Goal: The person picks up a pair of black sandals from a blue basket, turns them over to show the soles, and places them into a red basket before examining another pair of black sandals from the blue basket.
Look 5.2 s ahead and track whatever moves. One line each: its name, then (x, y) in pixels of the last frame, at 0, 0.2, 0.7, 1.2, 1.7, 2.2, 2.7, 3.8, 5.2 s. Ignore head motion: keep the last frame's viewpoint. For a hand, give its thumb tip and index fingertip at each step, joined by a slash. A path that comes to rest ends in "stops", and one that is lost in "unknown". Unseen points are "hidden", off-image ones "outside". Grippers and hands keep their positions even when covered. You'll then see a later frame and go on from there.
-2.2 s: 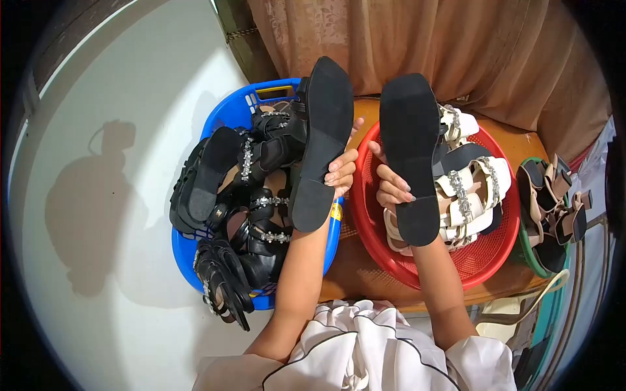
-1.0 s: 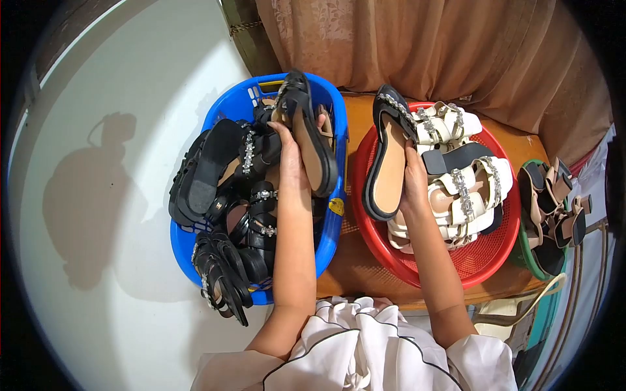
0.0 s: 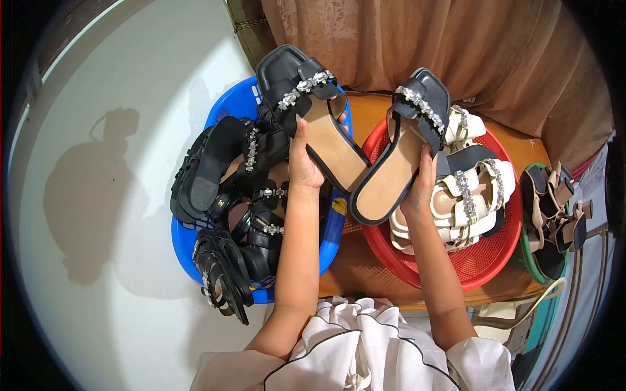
black rhinestone slide sandal: (313, 117) (311, 118) (313, 126) (311, 134) (313, 132) (316, 133) (319, 133) (361, 152) (305, 126)
black rhinestone slide sandal: (404, 147) (403, 149) (410, 157) (410, 159) (412, 172) (417, 171) (419, 170) (438, 154) (419, 145)
left hand: (293, 118)/(328, 105) (274, 132)/(322, 103) (260, 133)/(310, 97) (255, 149)/(318, 98) (262, 149)/(325, 99) unknown
right hand: (424, 146)/(421, 131) (423, 149)/(417, 135) (454, 151)/(403, 122) (451, 154)/(403, 126) (462, 173)/(417, 133) (463, 175)/(415, 130) (463, 178)/(418, 130) (467, 160)/(456, 126) (428, 166)/(426, 131)

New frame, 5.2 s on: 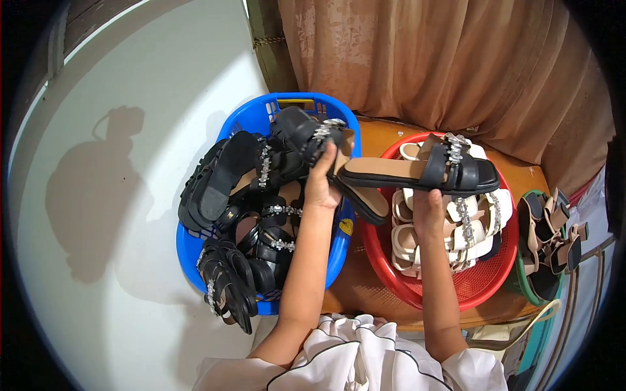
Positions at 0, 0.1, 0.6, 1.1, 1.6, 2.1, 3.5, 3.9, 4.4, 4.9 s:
black rhinestone slide sandal: (323, 149) (313, 147) (314, 139) (278, 146) (251, 148) (252, 146) (313, 144) (342, 148) (342, 147) (353, 151)
black rhinestone slide sandal: (425, 173) (416, 174) (398, 182) (363, 177) (349, 178) (349, 182) (359, 176) (378, 180) (378, 179) (387, 181)
left hand: (332, 143)/(340, 136) (309, 142)/(330, 135) (321, 152)/(341, 130) (288, 161)/(301, 124) (271, 174)/(272, 121) (275, 180)/(274, 118) (334, 161)/(340, 141) (365, 171)/(359, 149) (364, 180)/(360, 155) (375, 188)/(370, 159)
right hand: (433, 193)/(432, 161) (421, 197)/(425, 165) (373, 210)/(384, 186) (375, 234)/(377, 193) (429, 181)/(397, 167) (425, 176)/(398, 177) (365, 226)/(422, 158) (361, 214)/(419, 157) (363, 213)/(413, 159) (367, 211)/(412, 168)

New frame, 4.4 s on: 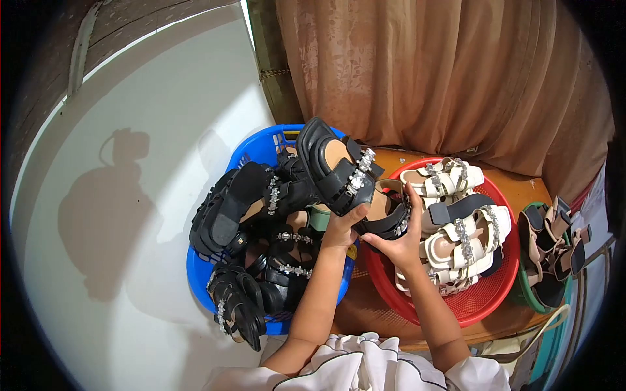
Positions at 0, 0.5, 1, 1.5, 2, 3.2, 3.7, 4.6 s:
black rhinestone slide sandal: (344, 178) (354, 181) (364, 184) (319, 176) (309, 175) (419, 197) (435, 204) (431, 202)
black rhinestone slide sandal: (378, 205) (386, 207) (392, 210) (354, 202) (342, 199) (452, 193) (459, 201) (454, 199)
left hand: (364, 207)/(361, 184) (374, 214)/(370, 188) (383, 218)/(378, 190) (320, 188)/(343, 166) (289, 192)/(314, 157) (381, 187)/(401, 185) (418, 209)/(427, 202) (402, 195)/(404, 196)
right hand: (365, 237)/(409, 185) (368, 235)/(408, 194) (369, 236)/(411, 194) (403, 227)/(417, 186) (403, 211)/(388, 194) (509, 195)/(497, 189) (499, 191)/(496, 187) (478, 188)/(484, 183)

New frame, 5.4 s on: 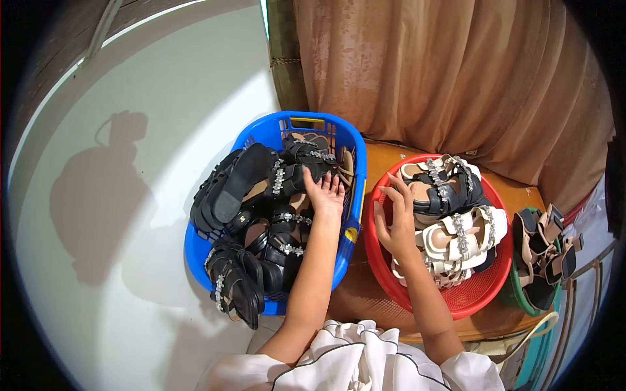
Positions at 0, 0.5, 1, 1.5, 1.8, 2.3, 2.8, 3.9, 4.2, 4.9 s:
black rhinestone slide sandal: (284, 180) (282, 170) (363, 141) (375, 149) (371, 156) (361, 173) (365, 183) (407, 251) (398, 253) (394, 232)
left hand: (303, 166)/(322, 175) (289, 161)/(298, 164) (382, 177)/(381, 162) (389, 178)/(375, 153) (376, 172)/(351, 140) (311, 133)/(303, 122) (195, 84)/(202, 67) (369, 229)/(371, 217) (369, 229)/(375, 220) (365, 238)/(371, 228)
right hand: (380, 207)/(382, 189) (373, 211)/(376, 193) (407, 192)/(408, 173) (403, 188)/(399, 183) (402, 189)/(399, 183) (396, 192)/(391, 189) (403, 189)/(397, 191) (436, 280)/(440, 275) (417, 276)/(424, 274) (408, 241)/(414, 240)

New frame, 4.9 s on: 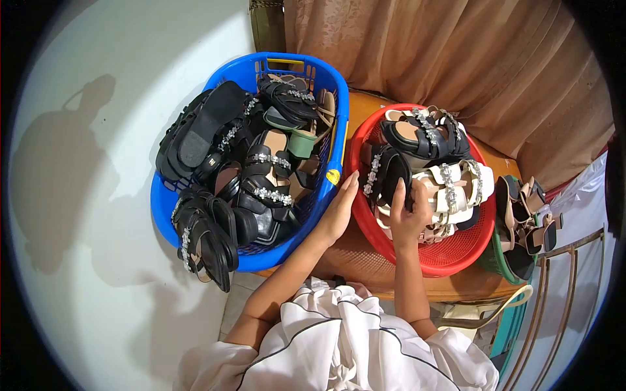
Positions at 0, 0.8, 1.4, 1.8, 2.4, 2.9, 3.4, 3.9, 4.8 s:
black rhinestone slide sandal: (385, 174) (380, 180) (369, 159) stops
black rhinestone slide sandal: (204, 248) (204, 248) (204, 248) (204, 248) (204, 248) (204, 255) (313, 187) (323, 216) (295, 194)
left hand: (352, 180)/(355, 171) (359, 179)/(357, 158) (359, 194)/(351, 169) (297, 231)/(276, 188) (161, 257)/(142, 244) (173, 266)/(157, 253) (186, 261)/(182, 249) (211, 256)/(197, 247) (207, 258)/(206, 244)
right hand: (400, 184)/(406, 184) (391, 194)/(399, 189) (383, 204)/(386, 198) (308, 212)/(309, 206) (225, 297)/(204, 253) (219, 295)/(205, 259) (401, 151)/(370, 124) (366, 150)/(325, 144) (287, 207)/(283, 195)

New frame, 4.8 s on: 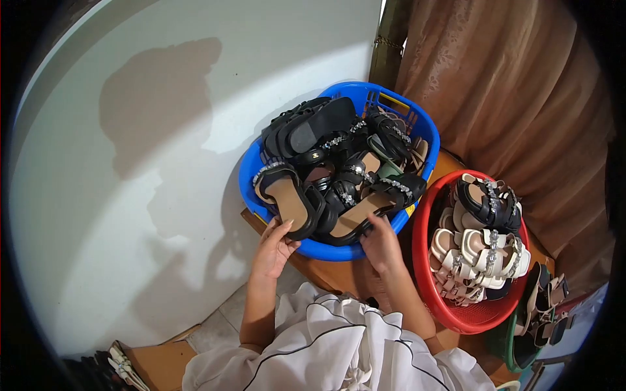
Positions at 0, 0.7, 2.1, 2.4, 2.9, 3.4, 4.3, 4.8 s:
black rhinestone slide sandal: (377, 208) (395, 165) (382, 114) (381, 113) (382, 110) (383, 111) (379, 117) (385, 116)
black rhinestone slide sandal: (286, 199) (309, 99) (329, 106) (332, 103) (336, 105) (330, 102) (325, 108) (321, 111)
left hand: (287, 224)/(289, 214) (320, 147)/(319, 119) (326, 125)/(329, 109) (327, 126)/(330, 108) (329, 126)/(332, 110) (325, 124)/(329, 103) (321, 117)/(329, 102) (321, 106)/(341, 103)
right hand: (373, 213)/(370, 204) (380, 181)/(398, 168) (391, 114)/(381, 119) (391, 114)/(381, 112) (393, 112)/(383, 110) (396, 114)/(383, 114) (386, 114)/(374, 112) (381, 113)/(373, 116)

